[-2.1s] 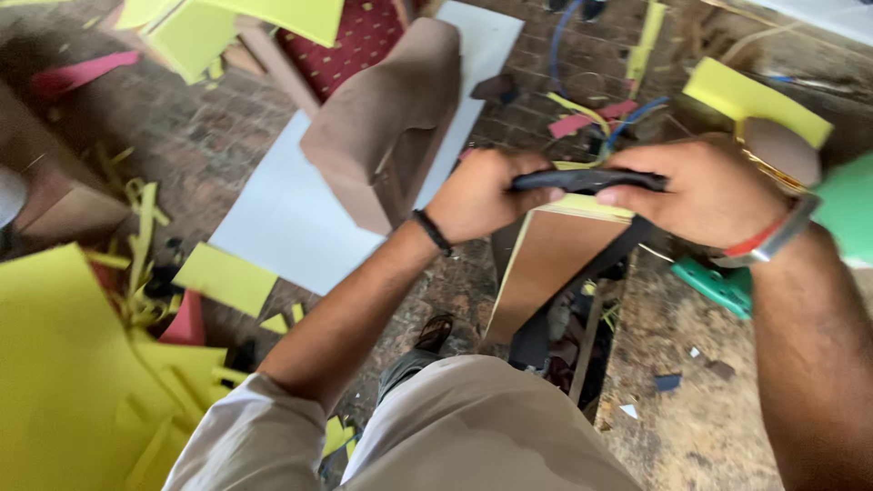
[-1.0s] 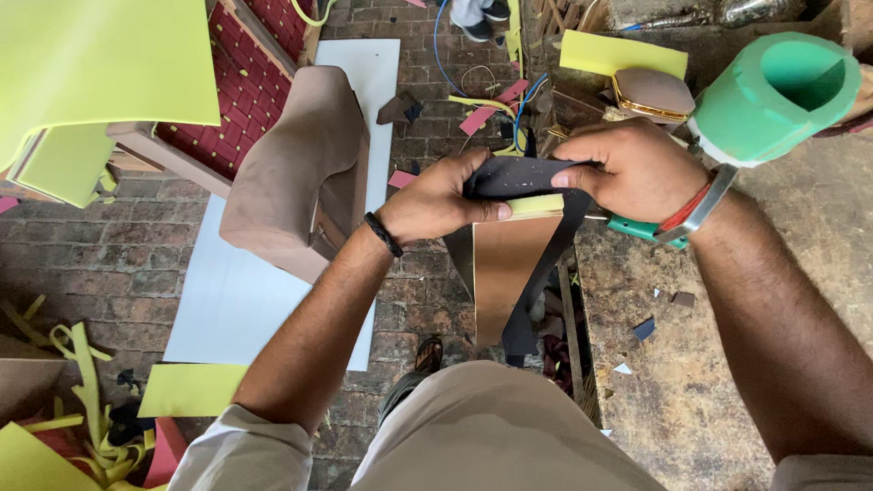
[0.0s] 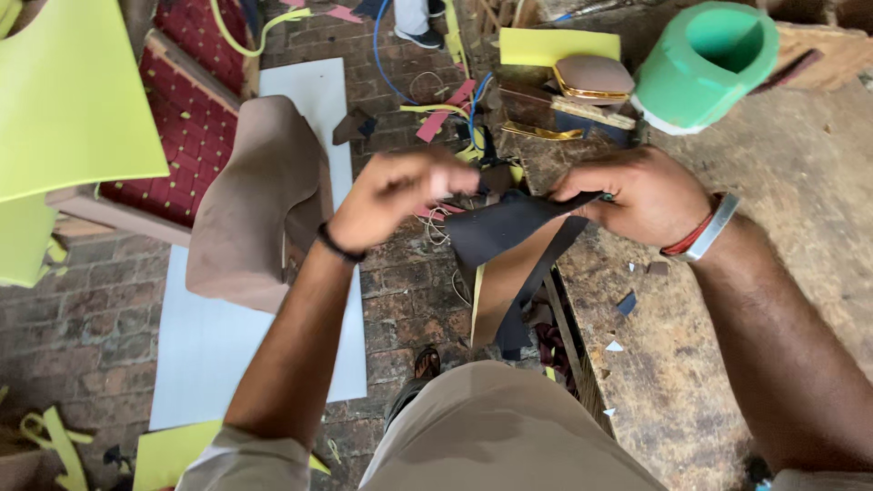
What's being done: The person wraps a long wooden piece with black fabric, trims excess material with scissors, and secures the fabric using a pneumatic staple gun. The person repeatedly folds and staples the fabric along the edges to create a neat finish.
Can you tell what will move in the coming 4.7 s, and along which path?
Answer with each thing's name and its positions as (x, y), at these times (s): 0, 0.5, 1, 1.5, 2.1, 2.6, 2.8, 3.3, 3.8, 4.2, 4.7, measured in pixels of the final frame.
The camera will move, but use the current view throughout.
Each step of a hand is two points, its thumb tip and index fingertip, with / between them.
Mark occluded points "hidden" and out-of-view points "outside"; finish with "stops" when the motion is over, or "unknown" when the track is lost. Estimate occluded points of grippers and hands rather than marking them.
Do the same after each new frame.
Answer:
long foam-padded wooden board: (502, 281) (500, 298) (495, 315) (507, 339) (501, 364) (521, 332) (534, 338) (512, 335) (517, 342) (515, 347) (518, 354)
black fabric strip: (502, 225) (528, 243) (508, 274) (527, 301) (546, 294) (541, 265) (537, 279) (529, 266) (549, 264) (557, 261) (524, 294)
blue pneumatic staple gun: hidden outside outside outside outside outside outside outside (673, 399) (658, 365) (630, 392)
left hand: (443, 182)/(469, 178) (556, 213)/(585, 185) (581, 223)/(621, 218) (602, 264)/(622, 220) (550, 254)/(565, 255) (557, 258)/(571, 220) (565, 261)/(592, 217) (532, 274)/(543, 212) (536, 283)/(564, 219) (540, 285)/(578, 228) (560, 284)/(575, 218)
right hand: (574, 214)/(556, 196) (574, 232)/(610, 222) (521, 279)/(558, 249) (597, 293)/(591, 275) (587, 283)/(564, 272) (563, 288)/(558, 290) (705, 441)/(742, 432) (711, 446)/outside (630, 400)/(639, 358) (621, 370)/(621, 357) (594, 398)/(597, 373)

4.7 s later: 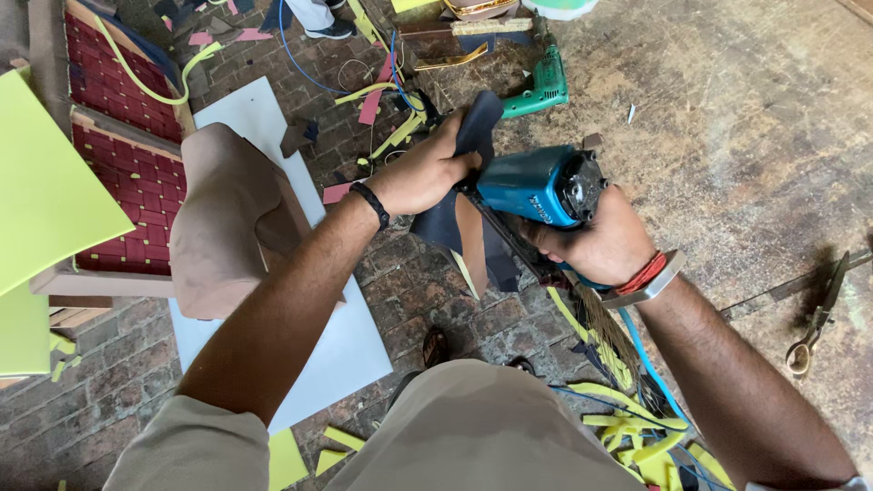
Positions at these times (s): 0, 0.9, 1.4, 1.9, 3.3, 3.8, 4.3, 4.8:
long foam-padded wooden board: (471, 239) (457, 230) (466, 234) (457, 197) (292, 177) (322, 122) (337, 136) (299, 170)
black fabric strip: (457, 184) (441, 197) (460, 196) (468, 203) (283, 172) (309, 102) (326, 110) (286, 100)
blue pneumatic staple gun: (535, 198) (595, 211) (647, 258) stops
left hand: (481, 160)/(476, 100) (461, 153)/(459, 104) (478, 169)/(474, 112) (443, 201)/(465, 195) (304, 272)/(301, 267) (363, 272)/(320, 250) (349, 284)/(319, 270) (272, 292)/(255, 283)
right hand: (534, 238)/(530, 218) (578, 232)/(591, 216) (561, 268)/(576, 234) (446, 266)/(452, 225) (329, 276)/(327, 269) (306, 231)/(299, 218) (326, 152)/(296, 121) (278, 151)/(270, 131)

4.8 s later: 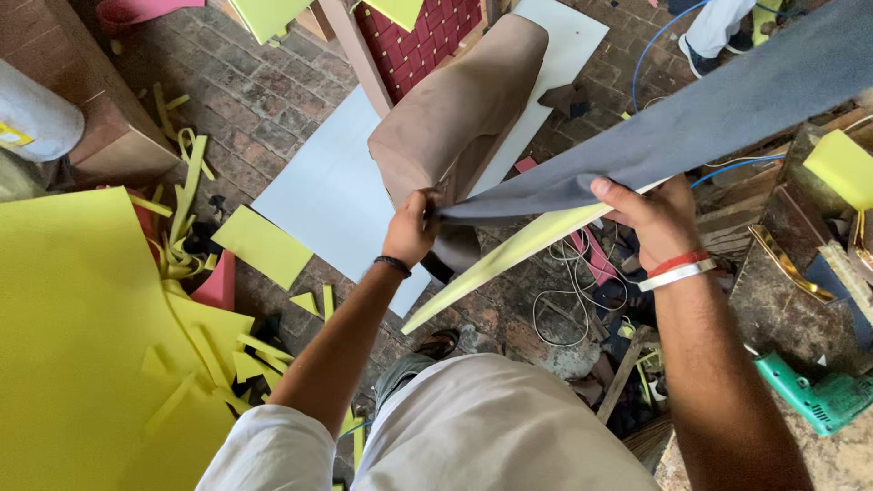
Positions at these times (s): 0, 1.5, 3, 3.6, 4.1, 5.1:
long foam-padded wooden board: (587, 211) (627, 248) (399, 241) (476, 261) (515, 289) (568, 299)
black fabric strip: (655, 147) (664, 237) (433, 258) (516, 286) (540, 203) (628, 198)
left hand: (432, 216)/(433, 198) (432, 251)/(440, 246) (314, 230)/(311, 183) (461, 244)/(470, 243) (521, 245)/(530, 213) (605, 189)/(645, 131)
right hand: (600, 186)/(613, 157) (826, 227)/(810, 199) (426, 287)/(440, 273) (472, 307)/(477, 284) (495, 318)/(513, 290) (622, 257)/(648, 220)

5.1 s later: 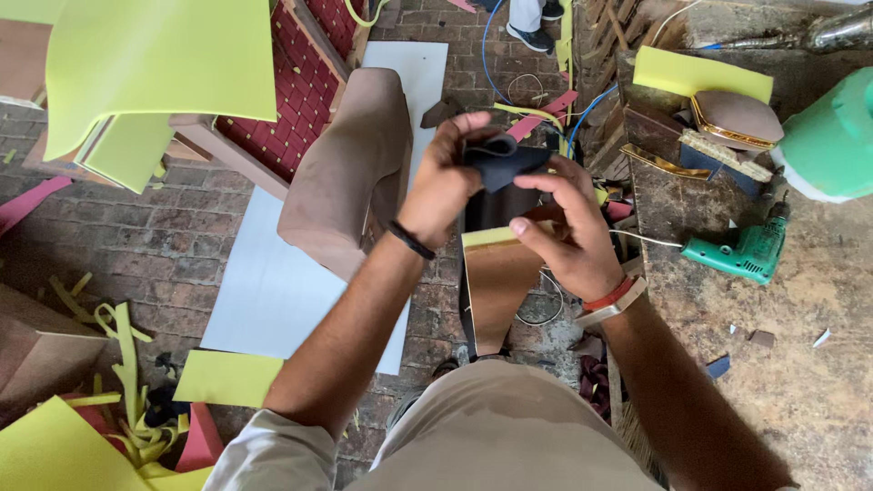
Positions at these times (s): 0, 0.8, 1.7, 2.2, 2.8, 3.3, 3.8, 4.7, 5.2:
long foam-padded wooden board: (498, 282) (501, 267) (500, 263) (508, 268) (509, 269) (507, 271) (516, 271) (500, 298) (495, 298)
black fabric strip: (501, 177) (496, 158) (528, 154) (528, 167) (520, 174) (525, 173) (542, 170) (503, 237) (516, 227)
left hand: (481, 178)/(486, 120) (477, 186)/(471, 139) (499, 221)/(514, 176) (506, 223)/(516, 185) (504, 220)/(517, 185) (495, 226)/(517, 198) (518, 225)/(543, 191) (542, 186)/(551, 196) (531, 191)/(536, 178)
right hand: (520, 226)/(523, 187) (527, 201)/(534, 158) (564, 167)/(585, 120) (556, 172)/(556, 172) (536, 234)/(513, 202) (537, 241)/(513, 206) (549, 232)/(537, 203) (564, 239)/(570, 231) (547, 219)/(553, 186)

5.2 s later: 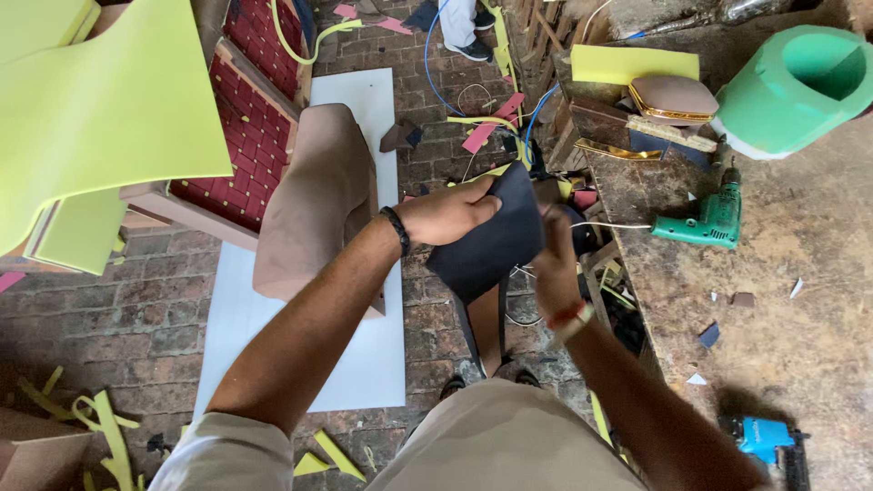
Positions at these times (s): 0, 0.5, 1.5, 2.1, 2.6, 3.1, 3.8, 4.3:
long foam-padded wooden board: (484, 316) (523, 290) (558, 365) (570, 391) (581, 404) (576, 399) (581, 390) outside
black fabric strip: (491, 243) (529, 278) (558, 291) (578, 321) (583, 348) (569, 349) (602, 334) outside
blue pneumatic staple gun: (767, 443) (767, 443) (793, 490) (754, 453) outside outside outside outside
left hand: (498, 205)/(501, 191) (559, 232)/(573, 195) (571, 276)/(582, 249) (595, 311)/(594, 253) (612, 328)/(617, 258) (633, 311)/(633, 250) (609, 344)/(646, 301) outside
right hand: (519, 231)/(518, 198) (562, 228)/(567, 213) (697, 416)/(731, 404) (685, 426)/(713, 413) (686, 411)/(699, 369) (664, 428)/(675, 389) (673, 473)/(683, 461) outside

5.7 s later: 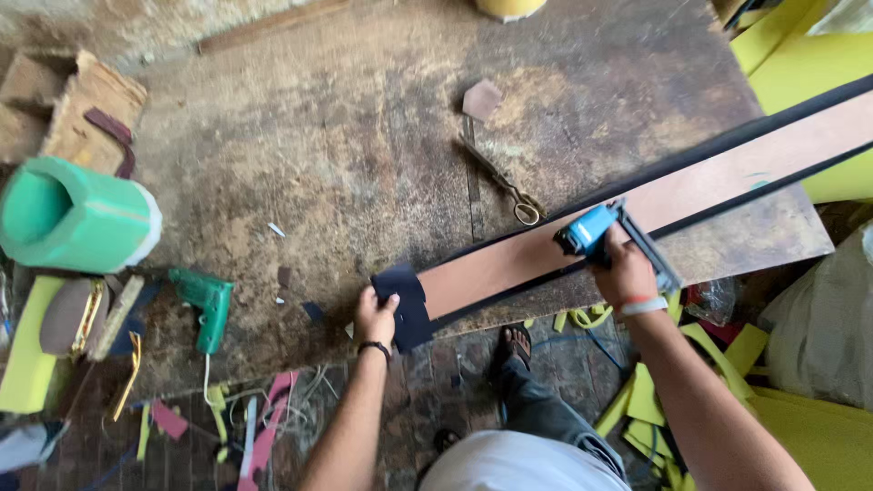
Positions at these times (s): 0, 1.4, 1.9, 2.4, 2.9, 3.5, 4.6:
long foam-padded wooden board: (655, 205) (550, 253) (526, 259) (531, 253) (524, 255) (532, 255) (519, 250)
black fabric strip: (641, 184) (540, 291) (517, 298) (524, 292) (514, 295) (526, 294) (523, 281)
blue pneumatic staple gun: (607, 239) (584, 235) stops
large brass-handled scissors: (502, 183) (451, 377) (435, 400) (433, 396) (435, 363) (427, 348) (400, 313)
left hand: (398, 290)/(386, 277) (432, 309)/(450, 304) (435, 325)/(445, 321) (439, 321)/(449, 318) (438, 316)/(448, 313) (450, 319)/(456, 317) (437, 298)/(442, 295)
right hand: (587, 264)/(603, 222) (435, 404)/(460, 420) (425, 439)/(458, 442) (429, 428)/(458, 429) (450, 408)/(465, 399) (434, 373)/(455, 379) (398, 328)/(425, 339)

